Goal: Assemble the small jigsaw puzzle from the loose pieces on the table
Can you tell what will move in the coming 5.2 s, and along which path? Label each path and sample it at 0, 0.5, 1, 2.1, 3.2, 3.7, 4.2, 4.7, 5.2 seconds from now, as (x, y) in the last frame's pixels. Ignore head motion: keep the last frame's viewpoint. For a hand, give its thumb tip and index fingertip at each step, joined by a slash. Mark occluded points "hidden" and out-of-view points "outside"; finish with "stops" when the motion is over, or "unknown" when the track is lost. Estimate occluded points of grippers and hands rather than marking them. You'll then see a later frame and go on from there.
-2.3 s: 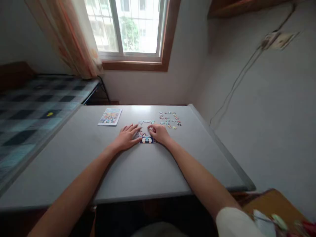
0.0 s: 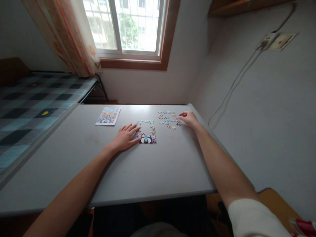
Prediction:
right hand: (179, 117)/(178, 117) (179, 118)/(178, 117) (179, 117)/(178, 117) (181, 121)/(179, 121) (165, 112)/(167, 112) (165, 113)/(166, 113) stops

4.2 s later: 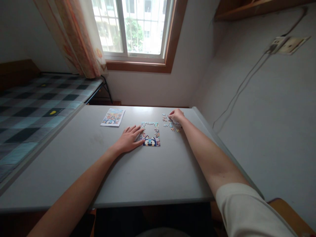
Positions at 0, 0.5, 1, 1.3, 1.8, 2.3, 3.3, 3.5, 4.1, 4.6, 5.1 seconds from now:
small light-colored jigsaw piece: (169, 116) (169, 116) (169, 116) (169, 115) (151, 129) (149, 135) stops
right hand: (169, 117)/(169, 116) (169, 118)/(169, 117) (169, 118)/(168, 117) (169, 117)/(168, 115) (150, 129)/(150, 129) (150, 134)/(149, 135) (149, 136)/(148, 135) (150, 136)/(149, 136) (151, 132)/(150, 133) stops

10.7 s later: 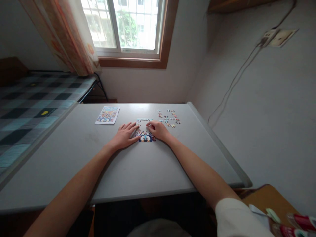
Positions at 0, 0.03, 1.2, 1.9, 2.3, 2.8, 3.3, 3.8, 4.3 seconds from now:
small dark reddish jigsaw piece: (166, 117) (166, 117) (166, 116) (165, 112) (149, 124) (148, 131) stops
right hand: (149, 127)/(146, 127) (150, 126)/(147, 126) (167, 116)/(166, 115) (165, 114)/(165, 113) (151, 125)/(150, 125) (149, 131)/(148, 131) stops

